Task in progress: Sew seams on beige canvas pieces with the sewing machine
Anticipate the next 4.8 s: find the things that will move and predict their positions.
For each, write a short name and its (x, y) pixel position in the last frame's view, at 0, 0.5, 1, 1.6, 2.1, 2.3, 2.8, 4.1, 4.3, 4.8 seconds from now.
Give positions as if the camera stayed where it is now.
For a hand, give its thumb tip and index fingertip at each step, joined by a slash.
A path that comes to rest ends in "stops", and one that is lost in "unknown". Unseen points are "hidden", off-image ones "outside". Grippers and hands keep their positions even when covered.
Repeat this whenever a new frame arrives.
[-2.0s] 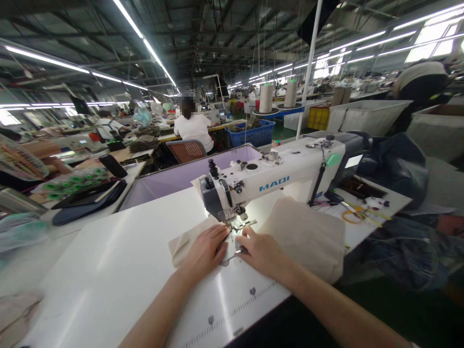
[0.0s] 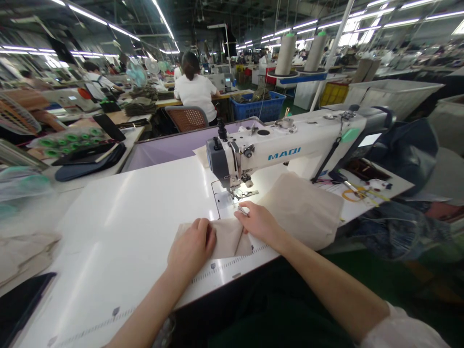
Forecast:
folded beige canvas piece: (216, 238) (213, 239) (216, 238) (219, 238) (217, 240) (216, 240) (216, 240) (203, 240) (202, 233) (200, 216)
small metal thread snips: (243, 211) (250, 227) (253, 227) (256, 222) (251, 228) (251, 228) (247, 235) (253, 255) (252, 246) (243, 226)
left hand: (214, 230)/(209, 233) (231, 239)/(211, 232) (218, 230)/(208, 231) (207, 233)/(200, 230) (203, 234)/(198, 232) (204, 235)/(198, 232) (204, 235)/(197, 230) (234, 240)/(245, 228) (237, 229)/(242, 216) (231, 215)/(235, 201)
right hand: (236, 213)/(238, 207) (247, 238)/(239, 214) (245, 241)/(240, 215) (243, 232)/(245, 234) (245, 242)/(251, 243) (242, 244)/(249, 246) (242, 249)/(248, 245) (245, 249)/(246, 252) (248, 240)/(241, 239) (243, 226)/(236, 222)

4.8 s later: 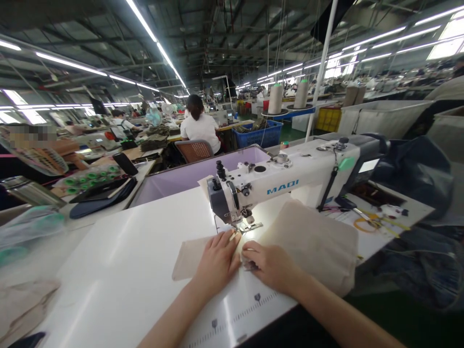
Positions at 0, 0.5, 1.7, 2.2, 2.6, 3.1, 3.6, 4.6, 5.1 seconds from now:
folded beige canvas piece: (204, 255) (204, 256) (205, 248) (202, 233) (200, 233) (199, 240) (243, 290) (238, 268) (225, 248)
small metal thread snips: (250, 266) (249, 265) (249, 261) (247, 252) (249, 262) (249, 262) (254, 270) (249, 254) (275, 249)
left hand: (237, 253)/(241, 236) (238, 252)/(242, 237) (237, 265)/(245, 252) (233, 246)/(239, 236) (231, 244)/(236, 233) (232, 244)/(235, 233) (238, 265)/(244, 251) (238, 253)/(239, 240) (236, 274)/(238, 255)
right hand: (250, 266)/(243, 261) (249, 266)/(243, 262) (248, 262)/(244, 257) (247, 252)/(240, 247) (248, 262)/(242, 255) (249, 261)/(243, 254) (253, 269)/(247, 266) (249, 255)/(244, 249) (279, 252)/(277, 254)

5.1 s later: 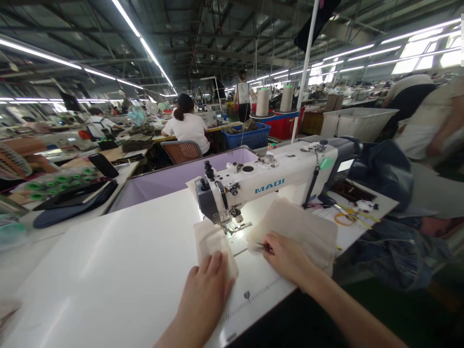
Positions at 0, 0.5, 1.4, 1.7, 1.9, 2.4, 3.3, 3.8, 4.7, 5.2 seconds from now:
folded beige canvas piece: (214, 249) (196, 226) stops
beige canvas piece: (297, 232) (294, 235) (294, 238) (282, 247) (266, 293) (222, 295) (205, 273) (205, 270) (200, 280) (203, 279)
small metal thread snips: (264, 247) (274, 241) (290, 245) (295, 248) (280, 266) (272, 317) (247, 259) (240, 256) (240, 266) (241, 268)
left hand: (226, 275)/(227, 256) (256, 252)/(266, 252) (257, 262)/(261, 258) (257, 260)/(266, 237) (233, 285)/(249, 254) (191, 328)/(209, 316) (174, 288)/(175, 295) (178, 283)/(178, 300) (171, 288)/(164, 306) (170, 287)/(175, 279)
right hand: (268, 250)/(266, 252) (269, 243)/(273, 251) (282, 243)/(288, 253) (280, 244)/(278, 250) (261, 260)/(264, 279) (274, 337)/(248, 307) (238, 260)/(240, 259) (234, 257)/(232, 262) (240, 264)/(234, 266) (242, 266)/(234, 266)

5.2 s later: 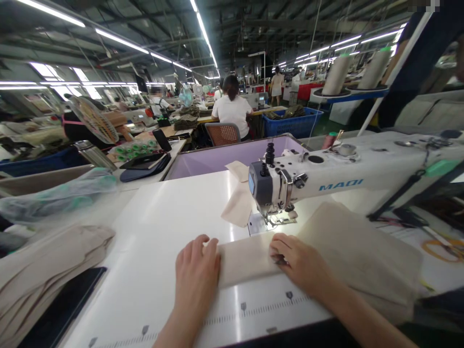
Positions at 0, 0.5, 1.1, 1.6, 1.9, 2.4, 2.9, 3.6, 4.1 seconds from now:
beige canvas piece: (246, 259) (254, 233) (253, 225) (254, 227) (256, 226) (253, 218) (247, 202) stops
left hand: (212, 254)/(216, 248) (256, 228)/(251, 215) (259, 220)/(258, 209) (260, 220)/(259, 208) (261, 226)/(263, 224) (264, 246)/(274, 240) (260, 229)/(267, 223) stops
right hand: (281, 258)/(272, 255) (279, 266)/(272, 257) (273, 258)/(270, 250) (274, 256)/(273, 251) (275, 257)/(274, 252) (278, 251)/(270, 244) stops

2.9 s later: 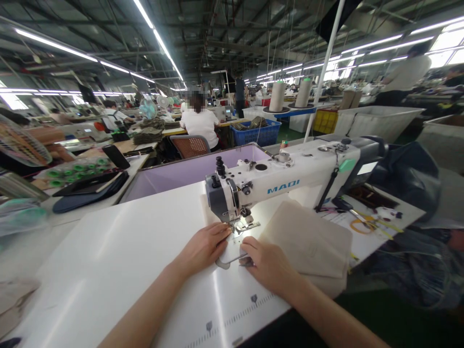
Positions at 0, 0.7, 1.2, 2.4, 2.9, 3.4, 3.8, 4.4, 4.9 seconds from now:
beige canvas piece: (212, 217) (211, 215) (211, 219) (198, 236) (210, 217) (205, 214) (192, 270) (195, 263) (196, 262)
left hand: (226, 241)/(234, 234) (225, 242)/(233, 233) (226, 242)/(234, 232) (229, 254)/(227, 242) (225, 232)/(229, 227) (222, 227)/(224, 229) (229, 254)/(239, 243) (231, 249)/(239, 238) (231, 247)/(238, 236)

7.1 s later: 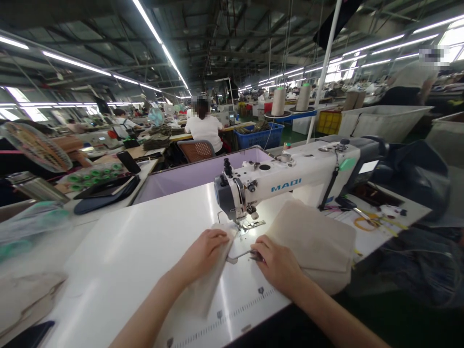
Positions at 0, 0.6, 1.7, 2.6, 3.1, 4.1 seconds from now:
beige canvas piece: (212, 268) (227, 261) (207, 254) (209, 250) (207, 243) (204, 230)
small metal thread snips: (256, 256) (258, 246) (249, 251) (253, 260) (249, 252) (251, 250)
left hand: (219, 245)/(232, 242) (202, 259)/(199, 265) (238, 248)/(242, 233) (238, 261)/(249, 248) (236, 255)/(246, 247) (231, 238)/(240, 231)
right hand: (261, 257)/(251, 252) (251, 248)/(248, 236) (252, 250)/(245, 251) (255, 259)/(247, 257) (251, 251)/(244, 250) (255, 251)/(246, 250)

